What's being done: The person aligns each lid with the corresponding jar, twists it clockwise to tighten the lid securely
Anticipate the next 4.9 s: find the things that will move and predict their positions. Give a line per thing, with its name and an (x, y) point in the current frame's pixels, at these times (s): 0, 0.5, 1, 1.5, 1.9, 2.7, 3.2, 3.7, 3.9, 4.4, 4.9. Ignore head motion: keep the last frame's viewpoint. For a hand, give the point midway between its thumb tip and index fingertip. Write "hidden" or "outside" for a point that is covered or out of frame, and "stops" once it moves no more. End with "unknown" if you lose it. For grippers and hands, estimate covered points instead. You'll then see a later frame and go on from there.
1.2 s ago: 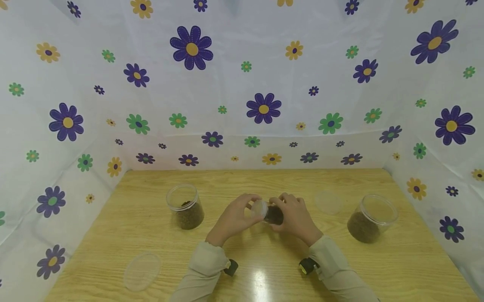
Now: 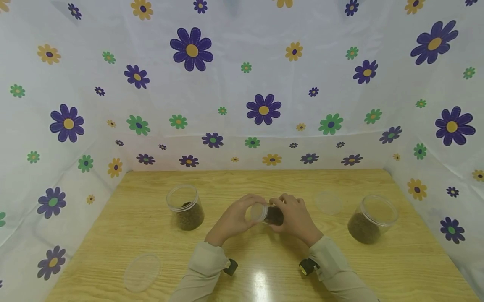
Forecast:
small clear jar with dark contents: (272, 215) (272, 215) (272, 216) (273, 216) (272, 215) (275, 211) (273, 209) (270, 203) (270, 200) (269, 191) (269, 187)
small translucent lid: (258, 212) (259, 209) (259, 210) (259, 212) (259, 210) (271, 197) (272, 194) (270, 188) (270, 185) (270, 177) (269, 173)
left hand: (255, 209) (254, 203) (255, 206) (255, 208) (252, 202) (253, 200) (257, 196) (256, 190) (256, 186) (255, 181) (255, 176)
right hand: (261, 210) (260, 210) (260, 210) (261, 210) (260, 210) (264, 203) (263, 199) (260, 194) (260, 190) (262, 183) (262, 179)

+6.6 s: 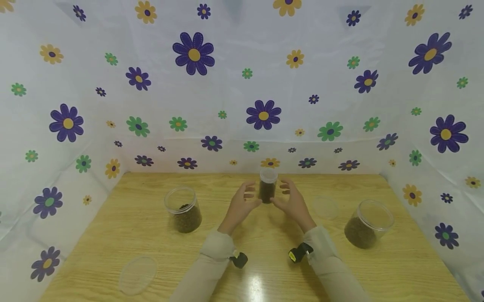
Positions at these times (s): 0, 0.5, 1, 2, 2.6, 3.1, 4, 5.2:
left hand: (250, 189) (256, 194) (258, 202) (265, 204) (265, 204) (271, 199) (294, 195) (314, 199)
right hand: (266, 187) (271, 193) (284, 198) (365, 206) (362, 211) (356, 214) stops

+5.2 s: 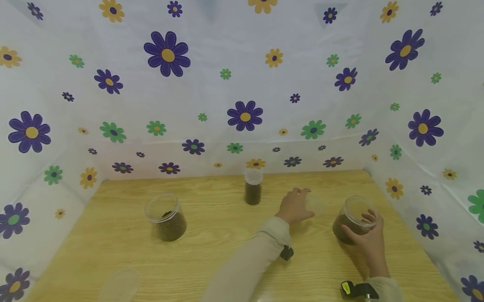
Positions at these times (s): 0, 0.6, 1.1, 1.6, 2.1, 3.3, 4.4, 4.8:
wide clear jar with brown contents: (354, 221) (354, 221) (354, 221) (354, 220) (354, 220) (354, 221) (349, 219) (342, 216)
wide clear plastic lid: (315, 206) (314, 205) (313, 206) (313, 208) (312, 207) (304, 211) (288, 214) (284, 214)
left hand: (300, 198) (307, 199) (310, 204) (307, 207) (306, 205) (301, 205) (286, 208) (281, 209)
right hand: (342, 213) (342, 214) (342, 213) (342, 213) (342, 213) (341, 214) (337, 211) (330, 210)

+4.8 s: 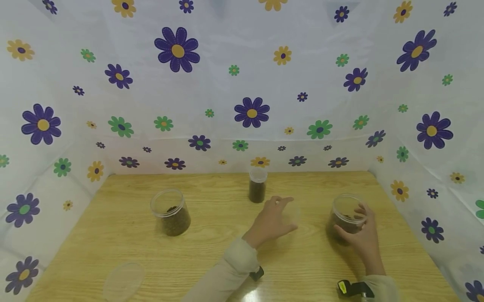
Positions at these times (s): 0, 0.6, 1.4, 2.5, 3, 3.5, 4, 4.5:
wide clear jar with brown contents: (346, 216) (331, 215) (311, 217) (294, 219) (286, 220) (280, 222) (278, 222) (273, 223)
wide clear plastic lid: (287, 212) (276, 213) (266, 214) (249, 215) (240, 215) (241, 215) (247, 216) (249, 216)
left hand: (284, 208) (273, 208) (264, 208) (248, 210) (240, 209) (240, 208) (246, 210) (249, 209)
right hand: (334, 211) (317, 210) (300, 213) (284, 217) (278, 217) (271, 218) (268, 219) (266, 220)

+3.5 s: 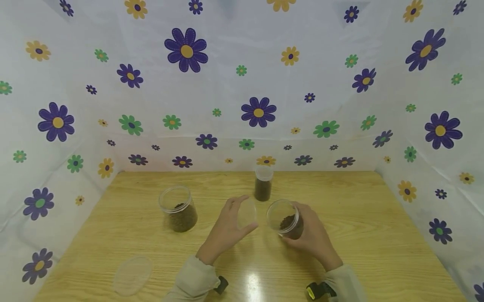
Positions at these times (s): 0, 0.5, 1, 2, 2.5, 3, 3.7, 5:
wide clear jar with brown contents: (286, 220) (283, 220) (278, 221) stops
wide clear plastic lid: (247, 212) (253, 214) (255, 214) (253, 217) (257, 217) (259, 217) stops
left hand: (246, 206) (252, 207) (255, 207) (254, 210) (257, 211) (259, 211) (260, 212) (261, 208)
right hand: (276, 217) (273, 217) (271, 218) (264, 219) stops

